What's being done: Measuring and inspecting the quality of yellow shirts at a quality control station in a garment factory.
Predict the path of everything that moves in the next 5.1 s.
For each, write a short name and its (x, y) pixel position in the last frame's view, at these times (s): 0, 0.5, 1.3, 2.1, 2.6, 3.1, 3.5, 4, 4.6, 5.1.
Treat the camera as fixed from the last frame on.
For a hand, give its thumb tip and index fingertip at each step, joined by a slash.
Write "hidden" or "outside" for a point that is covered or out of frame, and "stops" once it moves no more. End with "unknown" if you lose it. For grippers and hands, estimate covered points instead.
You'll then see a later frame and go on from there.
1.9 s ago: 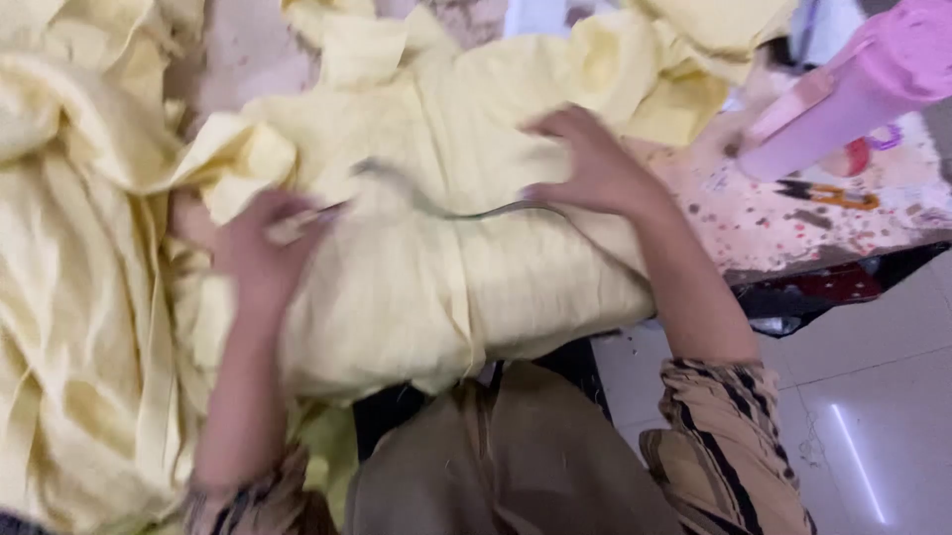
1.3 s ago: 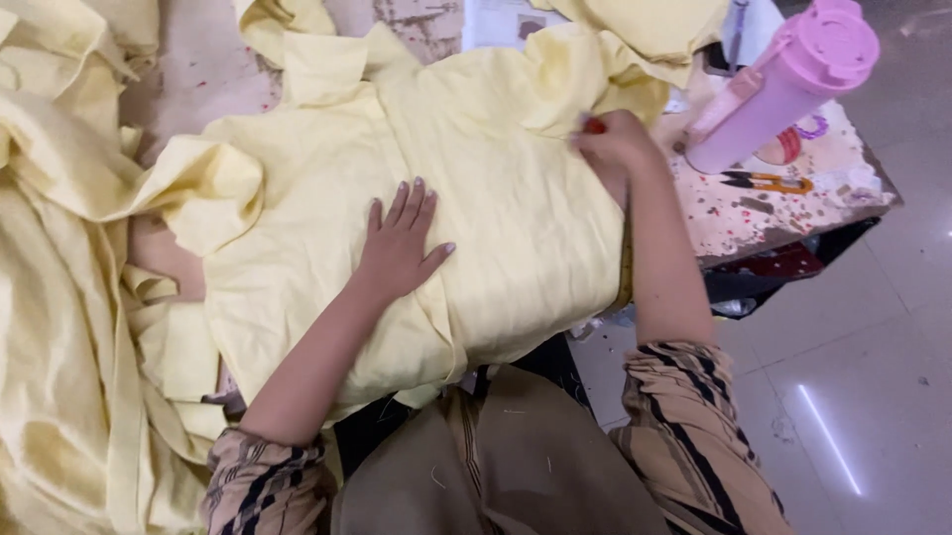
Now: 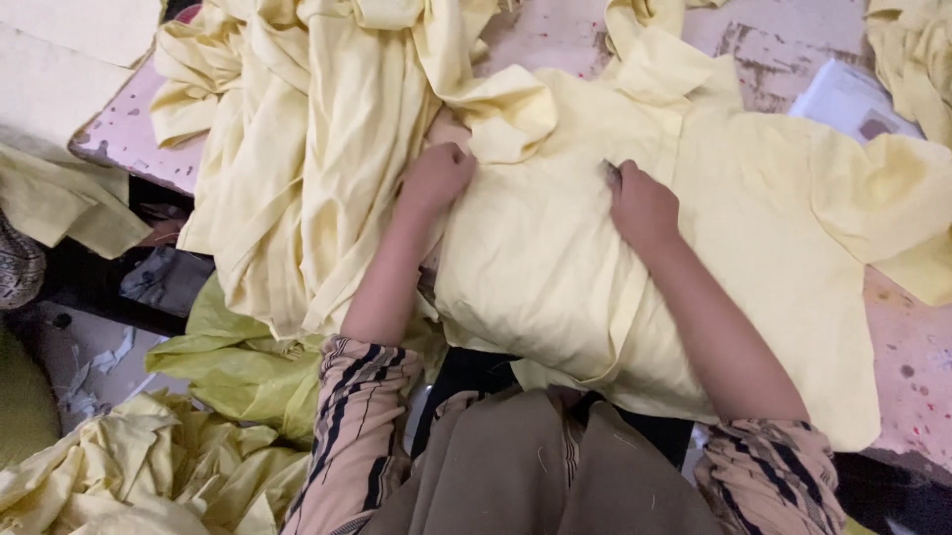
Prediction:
multicolored measuring tape: (611, 174) (611, 174) (614, 174) (528, 161) (497, 170) (610, 256) (682, 214) (684, 221) (681, 215) (676, 212)
left hand: (476, 162)/(466, 169) (485, 166)/(481, 161) (477, 161)/(474, 152) (475, 166)/(472, 155) (473, 163)/(471, 155) (480, 171)/(480, 161) stops
right hand: (611, 178)/(622, 183) (619, 191)/(624, 186) (621, 190)/(629, 189) (539, 164)/(540, 155) (510, 174)/(513, 166) (563, 195)/(562, 181) (887, 273)/(896, 259) (891, 280)/(900, 275) (889, 276)/(899, 272) (883, 271)/(899, 269)

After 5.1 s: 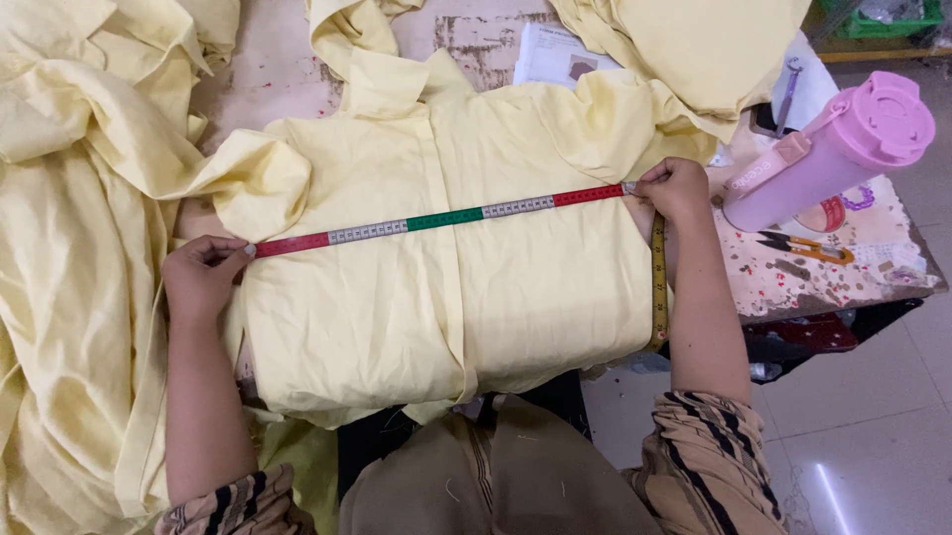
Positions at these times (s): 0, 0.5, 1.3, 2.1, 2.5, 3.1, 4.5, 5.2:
multicolored measuring tape: (458, 215) (439, 222) (524, 256) (493, 267) hidden hidden (591, 265) (611, 245)
yellow collared shirt: (449, 245) (449, 245) (449, 245) (113, 280) (43, 296) stops
yellow collared shirt: (699, 45) (699, 45) (699, 45) (699, 45) (720, 12) outside (456, 168) (436, 228)
left hand: (251, 249)/(244, 243) (237, 260)/(230, 247) (336, 288)/(329, 268) outside (375, 278)/(366, 213) (362, 272)/(351, 215) (386, 294)/(359, 211) (293, 214)/(263, 163)
right hand: (635, 190)/(643, 184) (656, 243)/(644, 234) (521, 151)/(493, 148) (474, 121)/(445, 123) (656, 79)/(660, 69) (529, 90)/(537, 96) (516, 120)/(547, 87) (569, 62)/(578, 44)

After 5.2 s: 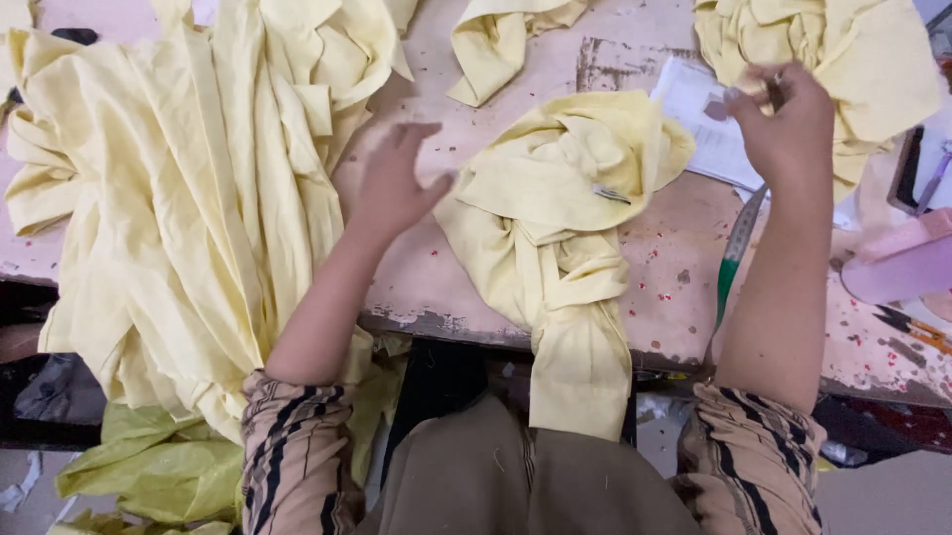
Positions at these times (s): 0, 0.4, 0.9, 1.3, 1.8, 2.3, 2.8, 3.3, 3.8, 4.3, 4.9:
multicolored measuring tape: (729, 267) (685, 300) (720, 263) (740, 242) (612, 341) (812, 276) (721, 359) (785, 289) hidden hidden hidden
yellow collared shirt: (565, 215) (571, 251) (542, 212) (438, 133) (398, 177) (495, 106) (529, 195) (535, 183) (546, 252) (529, 238) (554, 220)
left hand: (450, 175)/(439, 128) (515, 241)/(504, 225) (420, 118)/(420, 115) outside/(255, 5) outside outside (450, 192)/(462, 166) (474, 227)/(498, 201) (448, 286)/(475, 259) (460, 285)/(449, 270) (473, 248)/(472, 247)
right hand: (735, 92)/(747, 77) (611, 207)/(635, 205) (547, 226)/(562, 191) (785, 63)/(801, 67) (538, 219)/(527, 223) outside (724, 247)/(719, 233) (773, 217)/(776, 204) (688, 294)/(710, 285) (689, 155)/(694, 143) (414, 125)/(424, 104)

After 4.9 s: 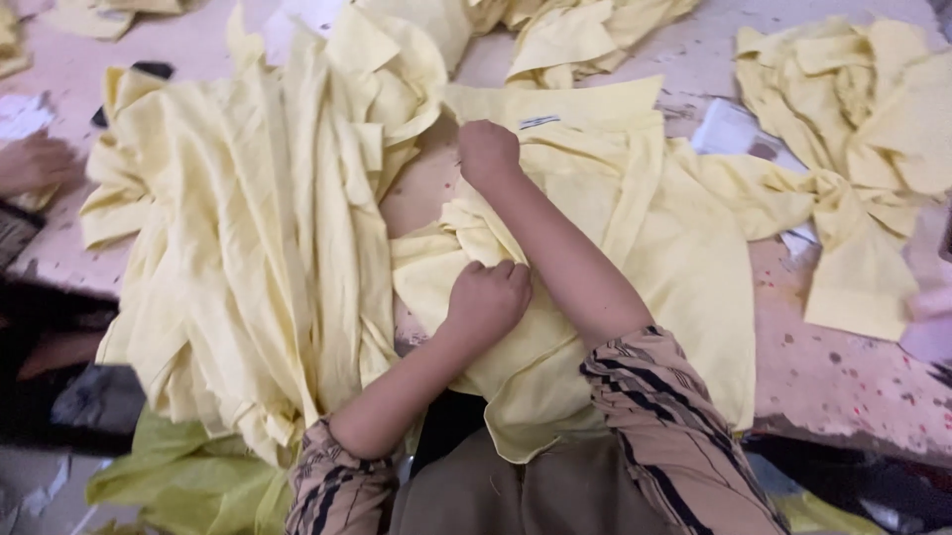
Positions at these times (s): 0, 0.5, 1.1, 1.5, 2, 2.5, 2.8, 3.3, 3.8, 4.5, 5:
multicolored measuring tape: hidden (691, 352) (693, 355) (643, 382) (656, 427) (695, 424) (718, 422) (809, 396) hidden hidden hidden
yellow collared shirt: (595, 260) (558, 286) (558, 254) (561, 250) (580, 284) (588, 281) (577, 285) (592, 300) (598, 287) (599, 300) (594, 307)
left hand: (514, 283)/(513, 281) (449, 236)/(440, 211) (418, 120)/(400, 77) (403, 196)/(392, 184) (430, 228)/(422, 222) (390, 151)/(400, 126) (428, 132)/(431, 117) (531, 220)/(521, 202) (596, 203)/(584, 199) (600, 234)/(599, 223) (615, 287)/(613, 227)
right hand: (461, 163)/(472, 143) (640, 195)/(659, 177) (648, 228)/(661, 193) (502, 300)/(480, 255) (594, 407)/(584, 402) (629, 387)/(598, 386) (713, 334)/(681, 324) (807, 238)/(817, 222) (795, 191)/(807, 180) (781, 245)/(795, 239) (819, 283)/(817, 266)

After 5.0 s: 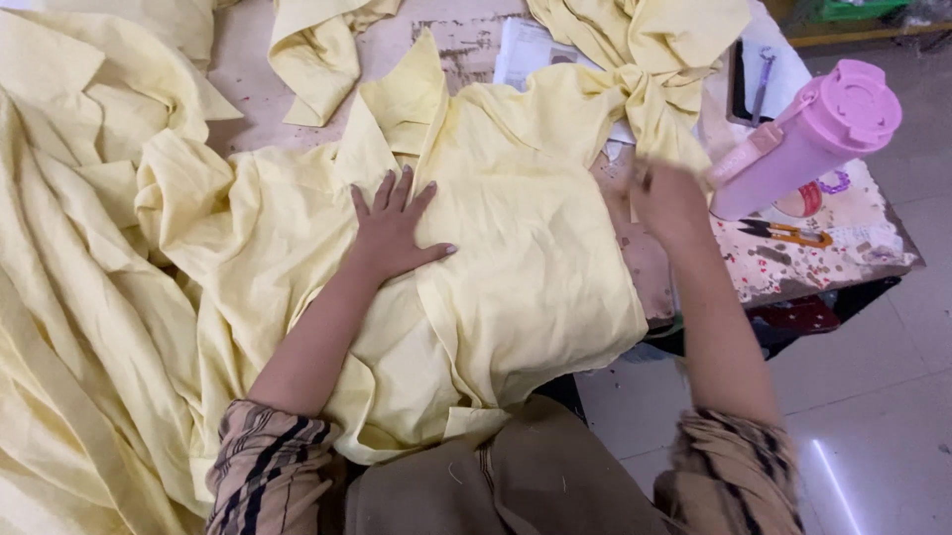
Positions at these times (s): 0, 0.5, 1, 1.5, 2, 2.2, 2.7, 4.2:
multicolored measuring tape: hidden hidden (608, 247) (553, 225) (500, 203) (520, 267) hidden (608, 353)
yellow collared shirt: (439, 275) (429, 271) (436, 270) (412, 275) (386, 267) (400, 272) (420, 277) (426, 259)
left hand: (453, 248)/(433, 185) (451, 260)/(430, 192) (377, 232)/(354, 206) (266, 352)/(254, 332) (415, 340)/(424, 309) (390, 360)/(386, 325) (402, 274)/(402, 240) (446, 287)/(414, 251)
right hand: (623, 183)/(621, 166) (582, 168)/(579, 167) (527, 107)/(524, 101) (361, 175)/(378, 163) (386, 18)/outside (452, 185)/(472, 186) (441, 323)/(450, 290) (595, 277)/(615, 264)

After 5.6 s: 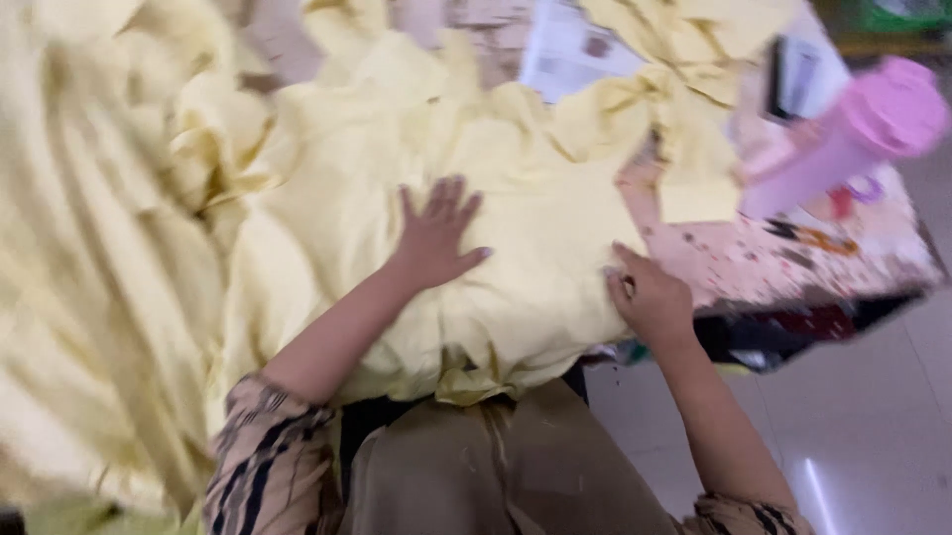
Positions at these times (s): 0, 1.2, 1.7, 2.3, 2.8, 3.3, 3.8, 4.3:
yellow collared shirt: (446, 238) (425, 229) (433, 230) (423, 225) (433, 227) (435, 226) (441, 232) (439, 234)
left hand: (486, 253)/(477, 197) (428, 325)/(412, 308) (453, 328)/(462, 280) (415, 323)/(410, 304) (465, 324)/(452, 286) (369, 296)/(352, 264) (280, 235)/(260, 246) (280, 222)/(257, 206)
right hand: (617, 270)/(629, 244) (401, 118)/(417, 117) (434, 122)/(445, 113) (399, 64)/(404, 60) (431, 103)/(445, 92) (433, 152)/(432, 138) stops

